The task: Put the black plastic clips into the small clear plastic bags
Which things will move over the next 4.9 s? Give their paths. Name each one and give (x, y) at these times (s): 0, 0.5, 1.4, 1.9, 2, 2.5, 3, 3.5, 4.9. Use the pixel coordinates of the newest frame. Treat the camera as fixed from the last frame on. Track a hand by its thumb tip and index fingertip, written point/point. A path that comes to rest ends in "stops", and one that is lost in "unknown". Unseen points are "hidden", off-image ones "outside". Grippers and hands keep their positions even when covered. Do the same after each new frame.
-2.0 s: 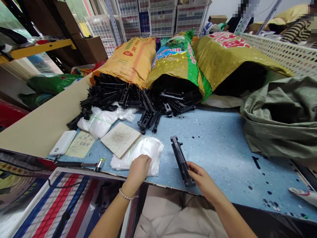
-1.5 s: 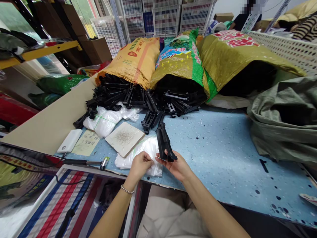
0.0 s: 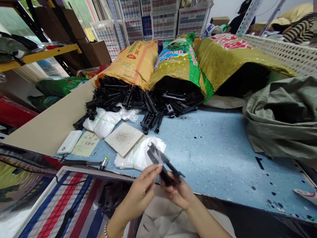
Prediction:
banded stack of clear plastic bags: (140, 155) (140, 155) (149, 162) (162, 156) (163, 153) stops
bunch of black plastic clips: (165, 165) (121, 204) hidden hidden hidden hidden hidden hidden hidden
small clear plastic bag: (157, 156) (120, 192) hidden hidden hidden hidden hidden hidden hidden
bunch of black plastic clips: hidden hidden hidden hidden hidden (180, 148) (193, 165) (190, 158) (209, 169)
left hand: (150, 185)/(162, 167) (121, 233)/(136, 213) (135, 151)/(130, 143) (151, 135)/(147, 128) (154, 124)/(151, 119) (177, 135)/(185, 139) (204, 155)/(198, 151) (201, 150)/(186, 138) (201, 142)/(191, 133)
right hand: (167, 172)/(161, 176) (154, 204)/(148, 192) (152, 151)/(155, 145) (168, 137)/(169, 133) (173, 138)/(171, 135) (197, 137)/(194, 130) (204, 141)/(200, 147) (205, 143)/(200, 149) (210, 140)/(203, 138)

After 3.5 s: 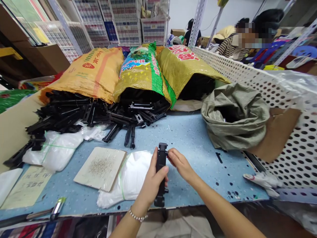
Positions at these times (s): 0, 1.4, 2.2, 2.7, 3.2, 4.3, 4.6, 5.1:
bunch of black plastic clips: (161, 174) (206, 168) stops
bunch of black plastic clips: hidden (160, 160) (165, 178) (187, 179) stops
bunch of black plastic clips: hidden hidden (151, 141) (150, 159) (152, 163) (178, 184) stops
bunch of black plastic clips: hidden hidden hidden hidden hidden (163, 161) (161, 167) (154, 175)
left hand: (167, 167)/(155, 152) (165, 159)/(158, 147) (164, 170)/(165, 165) (155, 156)/(146, 146) (158, 155)/(152, 146) (165, 154)/(165, 151) (163, 161)/(163, 156) (154, 163)/(146, 157)
right hand: (171, 156)/(169, 163) (173, 153)/(169, 150) (159, 145)/(161, 147) (163, 156)/(162, 157) (163, 183)/(163, 181) (174, 148)/(168, 144) (170, 147)/(169, 157) (186, 167)/(185, 165)

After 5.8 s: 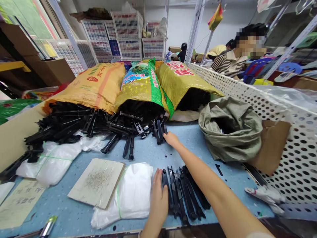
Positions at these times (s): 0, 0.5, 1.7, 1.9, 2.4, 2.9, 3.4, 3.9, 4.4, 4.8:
bunch of black plastic clips: (158, 132) (166, 173) (162, 196) (161, 193) (156, 202) (152, 194) (154, 196) (156, 208) (163, 184) (158, 178)
left hand: (164, 186)/(160, 172) (161, 161)/(169, 158) (165, 174)/(169, 182) (163, 173)/(168, 176) (158, 182)/(161, 189) (153, 173)/(156, 172) (155, 179)/(157, 183) (154, 182)/(162, 190) (145, 186)/(144, 188) (140, 187)/(138, 192)
right hand: (164, 133)/(166, 134) (178, 178)/(172, 187) (173, 232)/(174, 225) (168, 233)/(170, 218) outside/(169, 237) (162, 227)/(164, 216) (189, 188)/(188, 178) (190, 197)/(181, 180) (174, 198)/(169, 183) (165, 186)/(161, 185)

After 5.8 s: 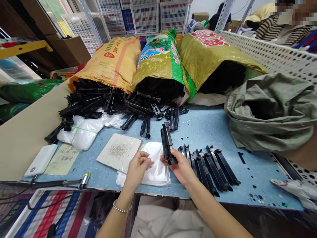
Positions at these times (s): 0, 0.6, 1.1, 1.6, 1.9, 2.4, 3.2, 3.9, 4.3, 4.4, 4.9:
bunch of black plastic clips: (188, 159) (188, 159) (188, 159) (188, 159) (188, 159) (188, 159) (190, 155) (169, 156) (168, 159) (171, 157) (171, 158)
bunch of black plastic clips: (168, 143) (167, 146) (167, 146) (167, 176) (164, 172) (127, 232) hidden hidden hidden hidden hidden
small clear plastic bag: (156, 164) (158, 168) (156, 164) (152, 159) (157, 165) (135, 214) hidden hidden hidden hidden hidden
left hand: (152, 161)/(149, 158) (158, 166)/(156, 163) (147, 167)/(154, 165) (143, 164)/(147, 150) (158, 190)/(169, 171) (136, 233)/(145, 210) (169, 167)/(169, 164) (154, 162)/(150, 165) (159, 166)/(154, 167) (154, 164)/(151, 165) (157, 167)/(151, 169)
right hand: (171, 150)/(168, 152) (171, 151)/(168, 154) (170, 152)/(168, 153) (175, 178)/(163, 189) (172, 172)/(166, 183) (174, 185)/(163, 180) (191, 160)/(185, 154) (170, 162)/(167, 161) (169, 166)/(166, 168) (171, 164)/(168, 166) (170, 165)/(165, 166)

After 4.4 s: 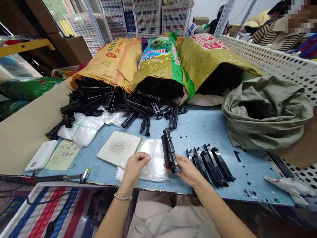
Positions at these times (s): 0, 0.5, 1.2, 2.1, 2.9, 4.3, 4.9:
bunch of black plastic clips: (199, 166) (199, 166) (199, 166) (196, 168) (181, 159) (173, 169) (168, 164)
bunch of black plastic clips: (170, 151) (169, 152) (181, 159) (112, 213) hidden hidden hidden
small clear plastic bag: (155, 163) (155, 163) (157, 158) (102, 202) hidden hidden hidden
small clear plastic bag: hidden hidden hidden hidden (160, 164) (158, 157) (163, 158)
left hand: (153, 159)/(150, 161) (156, 162)/(150, 164) (151, 165)/(155, 153) (105, 224)/(115, 211) (163, 160)/(158, 163) (154, 178)/(161, 157) (165, 191)/(175, 172)
right hand: (169, 159)/(167, 161) (169, 160)/(163, 161) (179, 171)/(172, 171) (199, 175)/(199, 169) (179, 168)/(174, 163) (175, 173)/(170, 177) (169, 173)/(168, 174)

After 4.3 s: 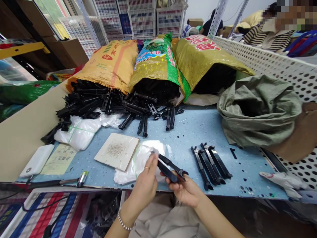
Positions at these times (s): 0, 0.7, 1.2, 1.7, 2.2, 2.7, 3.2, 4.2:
bunch of black plastic clips: (205, 167) (205, 167) (203, 166) (196, 163) (174, 154) (172, 153) (176, 154) (175, 155)
bunch of black plastic clips: (169, 169) (164, 163) (108, 217) hidden hidden hidden hidden hidden
small clear plastic bag: (156, 157) (160, 158) (106, 209) hidden hidden hidden hidden hidden
left hand: (152, 178)/(159, 156) (163, 190)/(172, 171) (105, 228)/(111, 224) (172, 163)/(170, 159) (166, 160)/(161, 162) (166, 163)/(161, 163) (165, 163)/(159, 159) (161, 162)/(157, 157)
right hand: (173, 172)/(168, 176) (166, 172)/(165, 173) (207, 169)/(206, 162) (204, 171)/(201, 161) (173, 164)/(170, 162) (172, 164)/(169, 164) (175, 164)/(171, 163) (174, 164)/(174, 166)

